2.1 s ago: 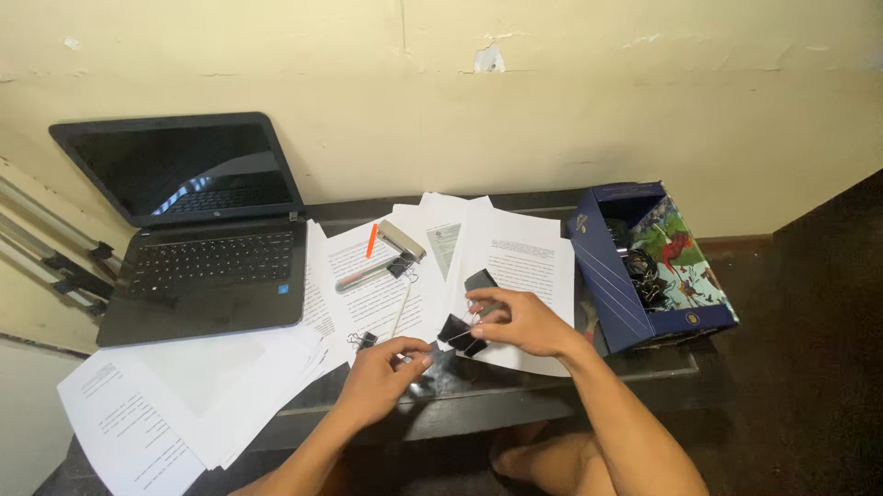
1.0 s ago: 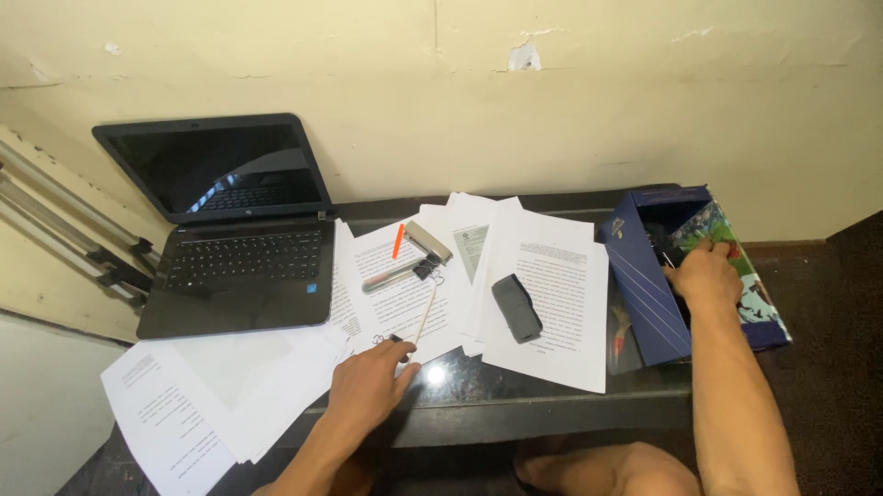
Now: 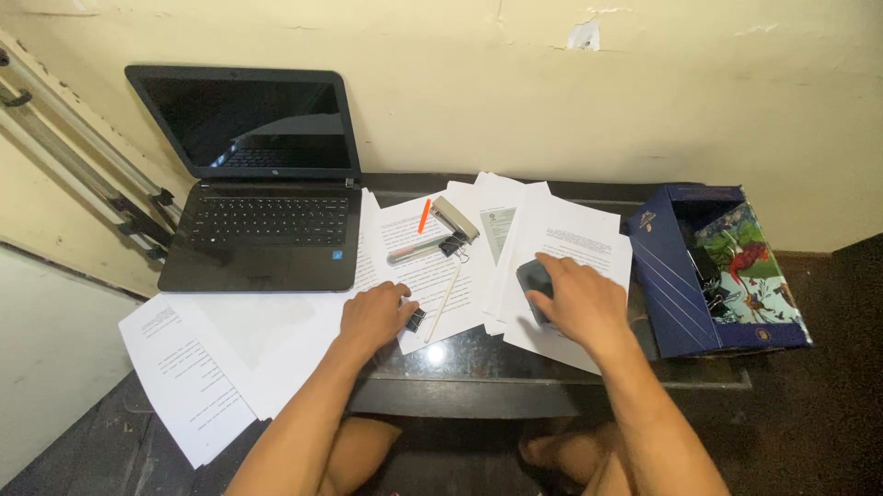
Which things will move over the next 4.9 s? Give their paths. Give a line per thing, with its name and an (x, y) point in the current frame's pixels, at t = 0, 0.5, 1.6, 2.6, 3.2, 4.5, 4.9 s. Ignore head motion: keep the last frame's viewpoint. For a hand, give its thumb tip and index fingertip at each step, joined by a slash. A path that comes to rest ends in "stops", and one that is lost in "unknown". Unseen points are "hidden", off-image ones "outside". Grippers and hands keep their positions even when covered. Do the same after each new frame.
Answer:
small black binder clip: (414, 320) (406, 315) (396, 191) stops
large black binder clip: (453, 244) (453, 244) (453, 244) (456, 239) (450, 246) (426, 294) (427, 295)
folded grey cloth: (535, 289) (538, 289) (531, 286) (535, 290) (537, 281) (488, 299) (486, 303)
left hand: (410, 305)/(407, 298) (395, 311)/(398, 309) (388, 192)/(390, 188) (451, 248)/(452, 238) (450, 260)/(451, 229) (404, 290)/(385, 272) (436, 315)/(421, 290)
right hand: (535, 295)/(541, 259) (534, 290)/(553, 259) (531, 292)/(537, 273) (535, 294)/(543, 276) (535, 291)/(538, 262) (462, 301)/(473, 276) (461, 307)/(475, 286)

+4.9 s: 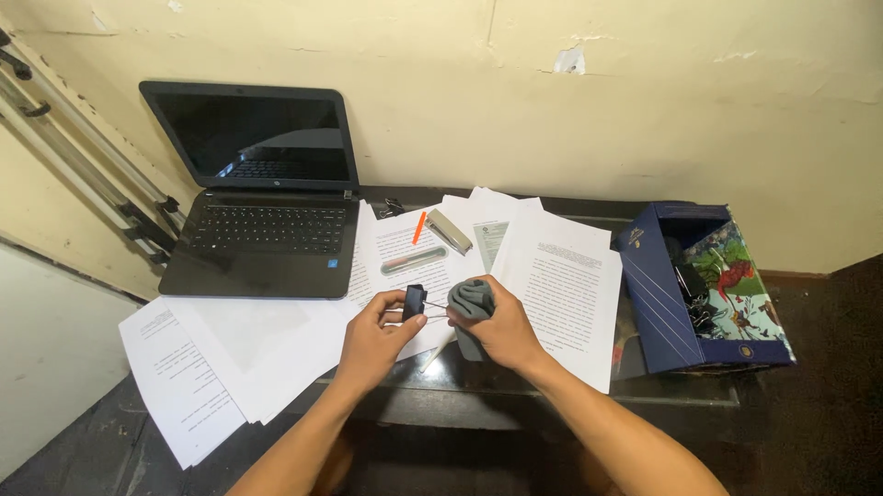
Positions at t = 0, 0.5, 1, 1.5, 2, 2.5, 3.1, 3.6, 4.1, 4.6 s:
large black binder clip: (414, 302) (439, 319) (408, 295) (414, 299) (420, 303) (425, 289) (435, 305) (440, 306) (438, 302) (445, 308)
folded grey cloth: (469, 310) (495, 315) (487, 311) (476, 316) (478, 333) (495, 294) (464, 324) (470, 324) (464, 325) (471, 321)
left hand: (422, 321)/(410, 297) (439, 341)/(437, 314) (426, 304)/(418, 288) (424, 310)/(415, 288) (425, 314)/(421, 314) (427, 294)/(424, 298) (436, 316)/(440, 318) (440, 325)/(442, 316) (436, 316)/(438, 317) (446, 318)/(447, 321)
right hand: (446, 314)/(461, 294) (466, 316)/(470, 299) (454, 316)/(463, 300) (459, 322)/(466, 303) (465, 315)/(473, 313) (486, 288)/(501, 263) (458, 324)/(467, 301) (462, 322)/(471, 299) (455, 323)/(463, 301) (462, 314)/(475, 296)

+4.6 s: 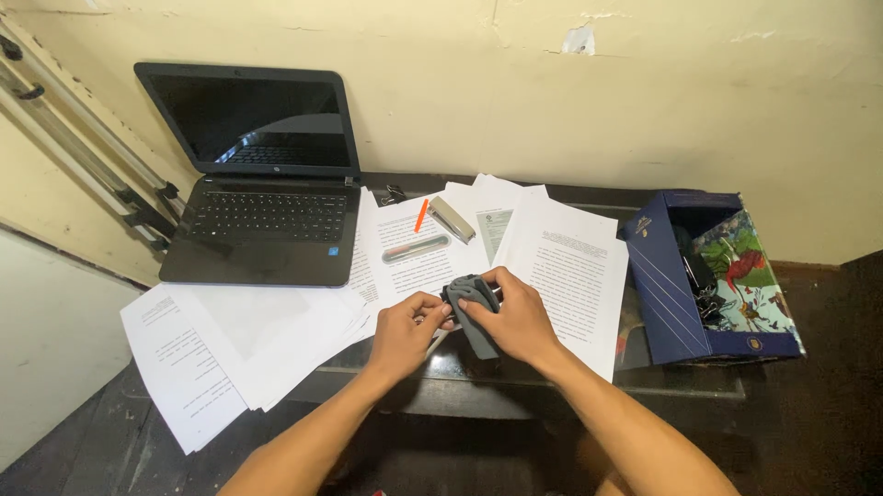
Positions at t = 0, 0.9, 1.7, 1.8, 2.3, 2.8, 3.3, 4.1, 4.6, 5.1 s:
left hand: (448, 308)/(449, 311) (454, 313)/(453, 318) (445, 308)/(445, 316) (455, 313)/(455, 320) (449, 307)/(451, 315) (444, 303)/(446, 312) (453, 314)/(451, 321) (446, 305)/(447, 313) (459, 318)/(456, 326) (434, 297)/(437, 304)

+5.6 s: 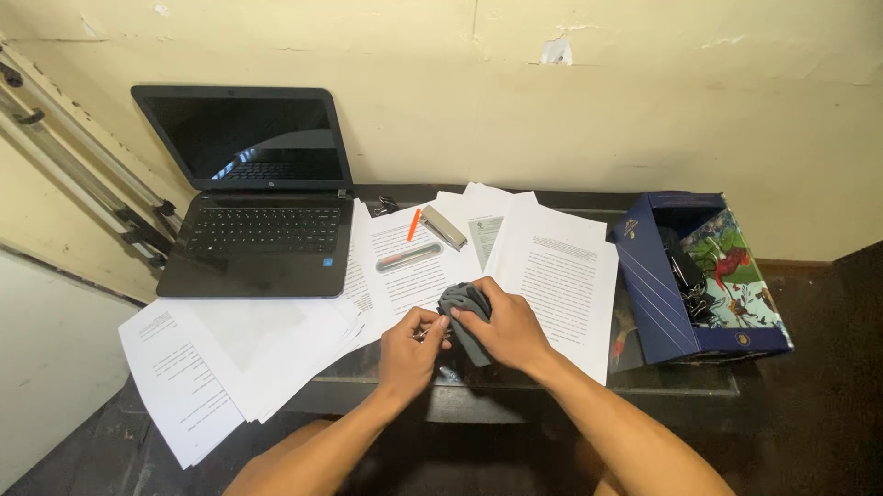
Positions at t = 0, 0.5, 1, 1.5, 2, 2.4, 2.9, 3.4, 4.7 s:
large black binder clip: (444, 309) (435, 298) (450, 313) (444, 309) (430, 293) (433, 294) (442, 305) (437, 298) (450, 315)
left hand: (444, 319)/(445, 327) (434, 308)/(435, 317) (453, 322)/(450, 329) (445, 318)/(444, 325) (426, 303)/(428, 310) (430, 304)/(431, 312) (443, 316)/(442, 323) (437, 309)/(438, 317) (451, 325)/(448, 332)

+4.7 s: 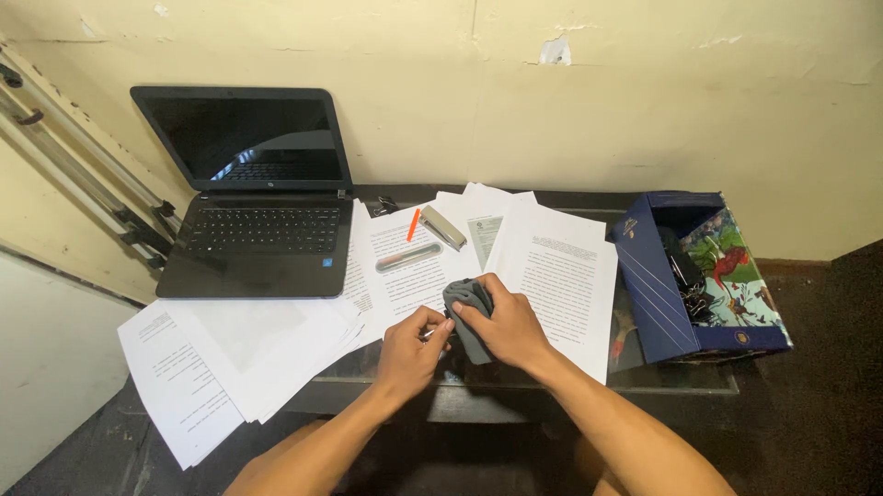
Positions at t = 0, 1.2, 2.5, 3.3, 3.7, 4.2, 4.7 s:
large black binder clip: (450, 314) (433, 304) (461, 315) (474, 322) (471, 319) (466, 283) (468, 267)
folded grey cloth: (469, 317) (462, 326) (488, 317) (509, 313) (501, 312) (487, 291) (491, 272)
left hand: (452, 324)/(448, 331) (430, 317)/(433, 324) (458, 321)/(457, 328) (470, 323)/(468, 329) (464, 321)/(464, 328) (468, 290)/(467, 298) (470, 277)/(469, 286)
right hand: (455, 304)/(472, 297) (454, 325)/(462, 305) (477, 316)/(485, 295) (496, 310)/(503, 289) (488, 306)/(498, 288) (475, 282)/(483, 265) (484, 258)/(488, 245)

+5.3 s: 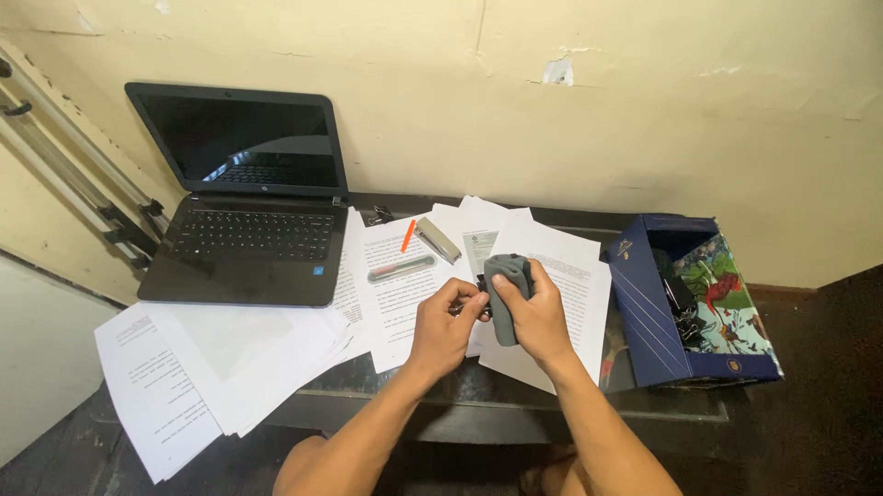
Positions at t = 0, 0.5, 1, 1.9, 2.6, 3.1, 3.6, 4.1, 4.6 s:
large black binder clip: (483, 285) (471, 273) (472, 276) (463, 269) (473, 278) (461, 267) (479, 281) (465, 274) (469, 278)
folded grey cloth: (506, 292) (495, 289) (497, 284) (487, 290) (497, 290) (489, 291) (504, 286) stops
left hand: (485, 295)/(482, 302) (473, 286)/(472, 292) (473, 286)/(472, 294) (465, 279)/(464, 285) (477, 289)/(475, 297) (460, 276)/(459, 284) (481, 291)/(479, 296) (461, 278)/(461, 268) (463, 283)/(461, 273)
right hand: (494, 278)/(500, 269) (483, 278)/(491, 262) (489, 269)/(495, 263) (477, 275)/(482, 270) (484, 272)/(491, 280) (477, 280)/(487, 276) (492, 270)/(497, 265) (488, 279)/(491, 267) (486, 277)/(490, 268)

